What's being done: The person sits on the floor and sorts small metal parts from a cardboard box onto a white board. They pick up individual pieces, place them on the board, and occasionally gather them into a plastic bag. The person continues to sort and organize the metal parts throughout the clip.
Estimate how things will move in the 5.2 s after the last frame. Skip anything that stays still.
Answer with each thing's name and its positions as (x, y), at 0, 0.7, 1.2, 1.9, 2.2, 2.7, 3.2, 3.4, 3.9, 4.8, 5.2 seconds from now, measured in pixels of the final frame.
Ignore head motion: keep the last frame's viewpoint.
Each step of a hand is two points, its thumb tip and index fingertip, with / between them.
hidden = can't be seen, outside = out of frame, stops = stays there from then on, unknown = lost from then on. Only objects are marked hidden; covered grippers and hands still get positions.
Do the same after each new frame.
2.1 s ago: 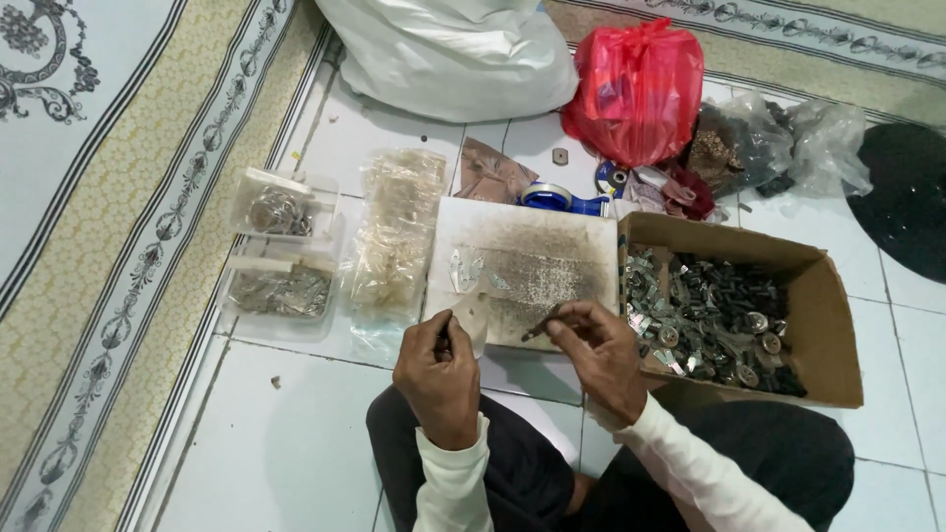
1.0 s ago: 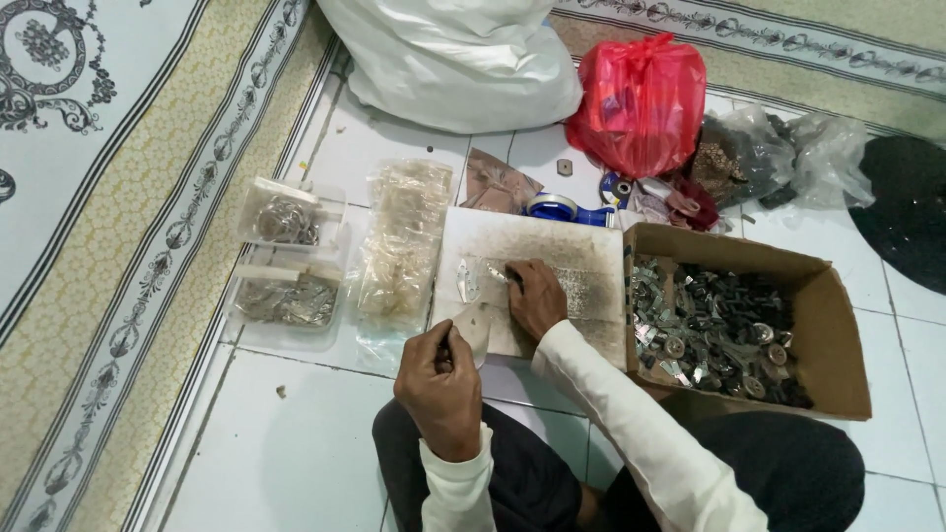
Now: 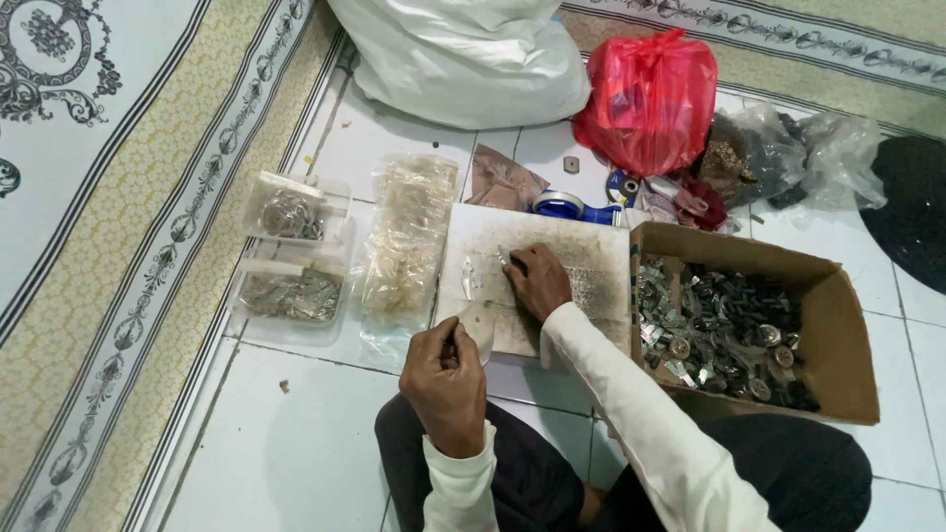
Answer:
small clear plastic bag: (477, 327) (478, 327) (482, 335) (474, 325) (476, 328) (477, 326) (478, 326) (478, 326) (483, 325) (497, 345) (578, 351)
small shiny metal piece: (506, 257) (514, 239) (470, 317) hidden hidden hidden hidden hidden hidden hidden hidden
bunch of shiny metal pieces: (471, 276) (471, 276) (471, 276) (480, 272) (492, 264) (487, 269) (501, 269) (497, 272) (507, 286) hidden hidden
left hand: (456, 328)/(455, 318) (456, 328)/(457, 317) (462, 327)/(459, 316) (451, 329)/(448, 319) (453, 332)/(451, 321) (454, 330)/(451, 320) (455, 330)/(454, 320) (456, 330)/(453, 319) (458, 331)/(458, 318) (479, 335)/(473, 325) (545, 341)/(550, 327)
right hand: (506, 266)/(512, 253) (507, 249)/(506, 229) (478, 324)/(469, 311) (477, 272)/(484, 253) (495, 267)/(500, 257) (491, 276)/(493, 266) (497, 281)/(506, 264) (494, 282)/(502, 279) (504, 275)/(506, 273) (504, 374)/(512, 361) (591, 359)/(603, 348)

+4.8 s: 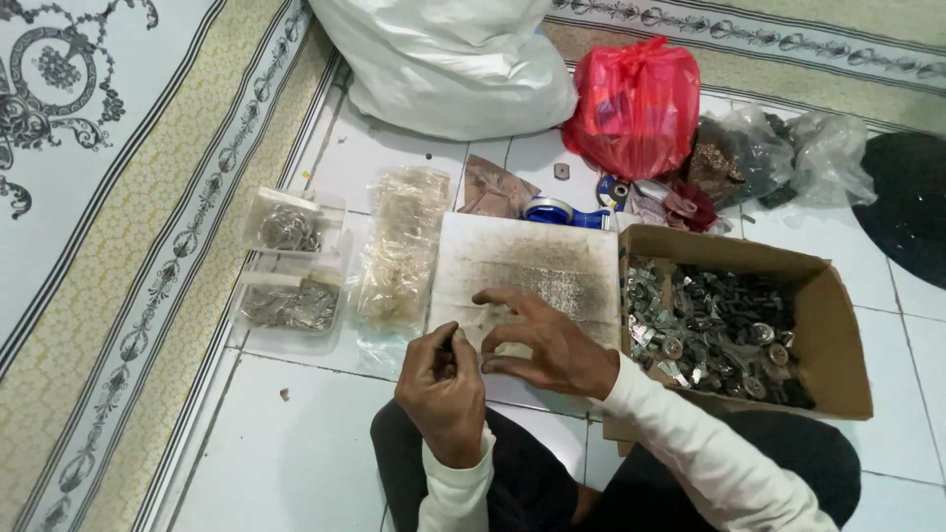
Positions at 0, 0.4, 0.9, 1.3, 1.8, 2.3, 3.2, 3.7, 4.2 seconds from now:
small clear plastic bag: (476, 343) (549, 345) (631, 386) (652, 375) (617, 322) (579, 286) (539, 307) (535, 312) (535, 293)
left hand: (458, 334)/(452, 324) (516, 336)/(519, 322) (596, 328)/(590, 326) (633, 334)/(617, 369) (591, 287)/(584, 282) (561, 237)/(571, 231) (518, 338)/(527, 308) (500, 366)/(519, 338) (511, 328)/(499, 335)
right hand: (484, 371)/(492, 358) (562, 352)/(574, 342) (665, 381)/(669, 379) (683, 365)/(693, 361) (661, 275)/(646, 251) (613, 237)/(611, 213) (555, 322)/(541, 287) (562, 375)/(542, 337) (559, 329)/(568, 339)

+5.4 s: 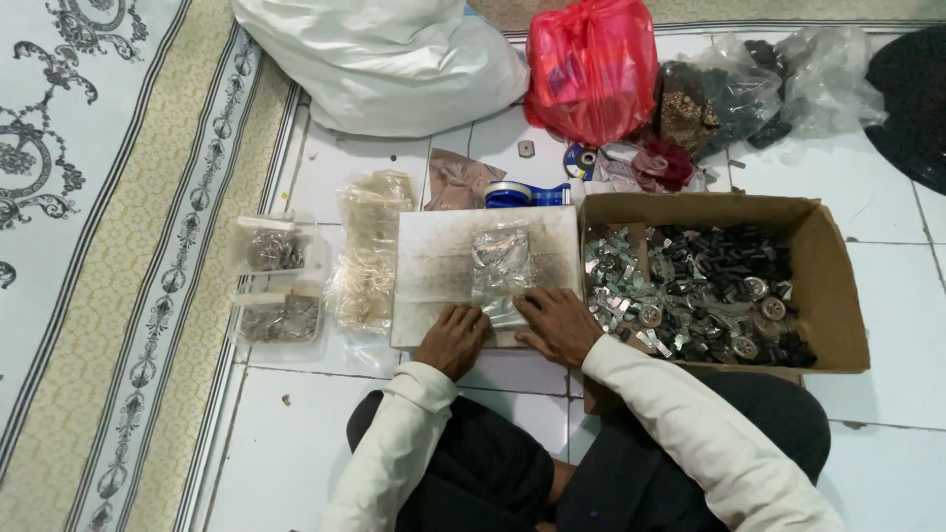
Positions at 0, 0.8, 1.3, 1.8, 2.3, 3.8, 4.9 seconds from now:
left hand: (486, 329)/(485, 323) (486, 309)/(474, 312) (490, 323)/(491, 315) (489, 314)/(488, 309) (486, 296)/(485, 288) (518, 307)/(515, 280) (519, 310)/(514, 278)
right hand: (519, 335)/(515, 306) (528, 304)/(527, 297) (522, 309)/(518, 305) (520, 304)/(524, 301) (529, 290)/(521, 284) (524, 273)/(528, 269) (553, 196)/(554, 196)

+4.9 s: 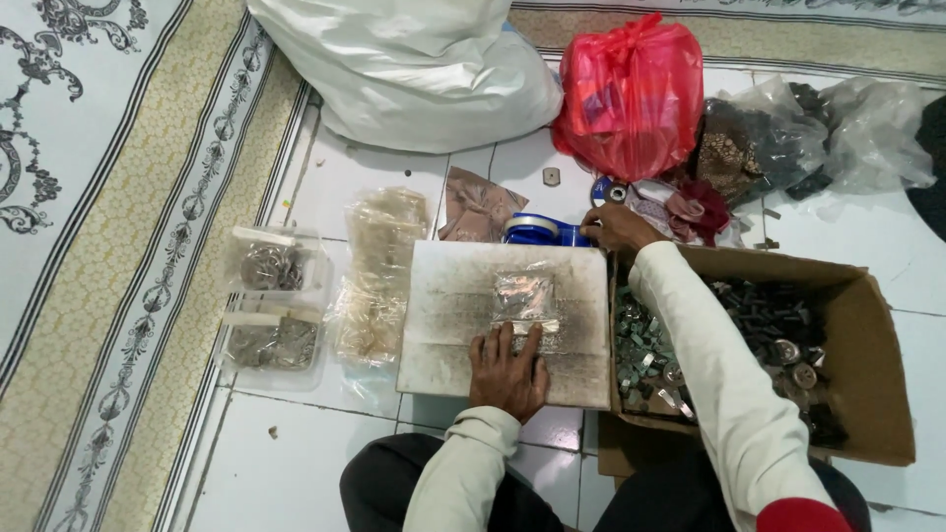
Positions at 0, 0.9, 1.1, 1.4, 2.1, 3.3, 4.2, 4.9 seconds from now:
small clear plastic bag: (525, 301) (529, 302) (531, 302) (531, 299) (533, 300) (526, 310) (506, 319) (521, 316)
right hand: (579, 230)/(579, 229) (596, 232)/(607, 235) (595, 241)/(614, 238) (591, 236)/(621, 229) (601, 234)/(604, 216) (542, 304)/(506, 264) (534, 316)/(489, 275) (541, 263)/(538, 220)

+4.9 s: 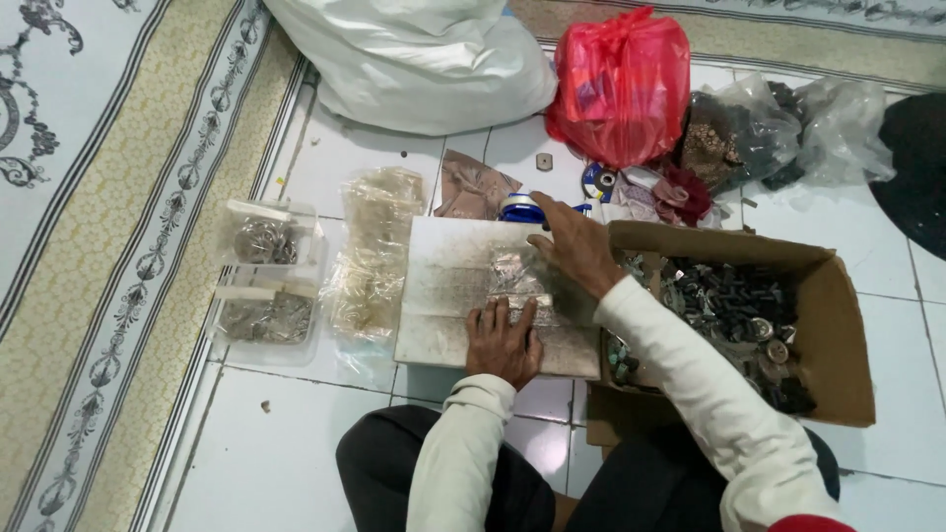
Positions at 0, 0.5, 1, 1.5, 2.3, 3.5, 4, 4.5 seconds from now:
small clear plastic bag: (517, 279) (524, 281) (541, 282) (554, 302) (387, 332) (270, 318) stops
left hand: (532, 332)/(533, 301) (518, 318)/(515, 302) (562, 317)/(557, 310) (522, 293)/(524, 287) (391, 353)/(386, 359) (474, 386)/(474, 379) (502, 390)/(506, 386) (529, 377)/(528, 370)
right hand: (532, 240)/(531, 197) (560, 321)/(564, 316) (566, 302)/(553, 319) (572, 317)/(572, 315) (404, 321)/(405, 303) (484, 380)/(479, 368) (593, 399)/(586, 386) (633, 353)/(628, 349)

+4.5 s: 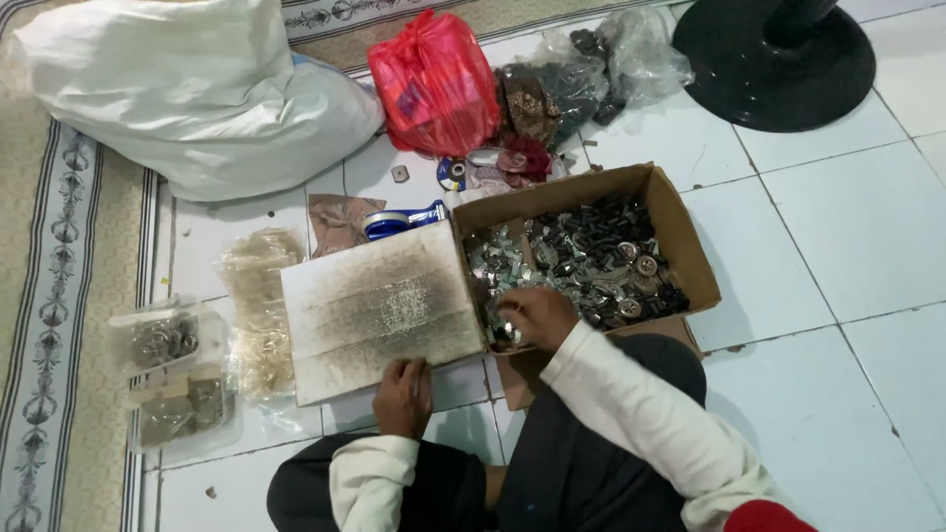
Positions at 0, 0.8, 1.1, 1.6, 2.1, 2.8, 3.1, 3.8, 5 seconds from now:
thin metal strip: hidden hidden hidden hidden hidden (509, 249) (510, 250) (524, 267) (522, 258)
left hand: (426, 367)/(424, 361) (509, 314)/(508, 311) (510, 314)/(509, 317) (511, 279)/(493, 263) (509, 278)/(496, 265) (512, 255)/(508, 247) (508, 255)/(507, 248) (506, 269)/(499, 258) (516, 254)/(511, 251)
right hand: (499, 312)/(495, 310) (586, 231)/(589, 228) (549, 249)/(547, 243) (524, 266)/(521, 254) (517, 260)/(516, 254) (514, 254)/(513, 245) (517, 253)/(521, 243) (533, 264)/(536, 262) (523, 257)/(527, 252)

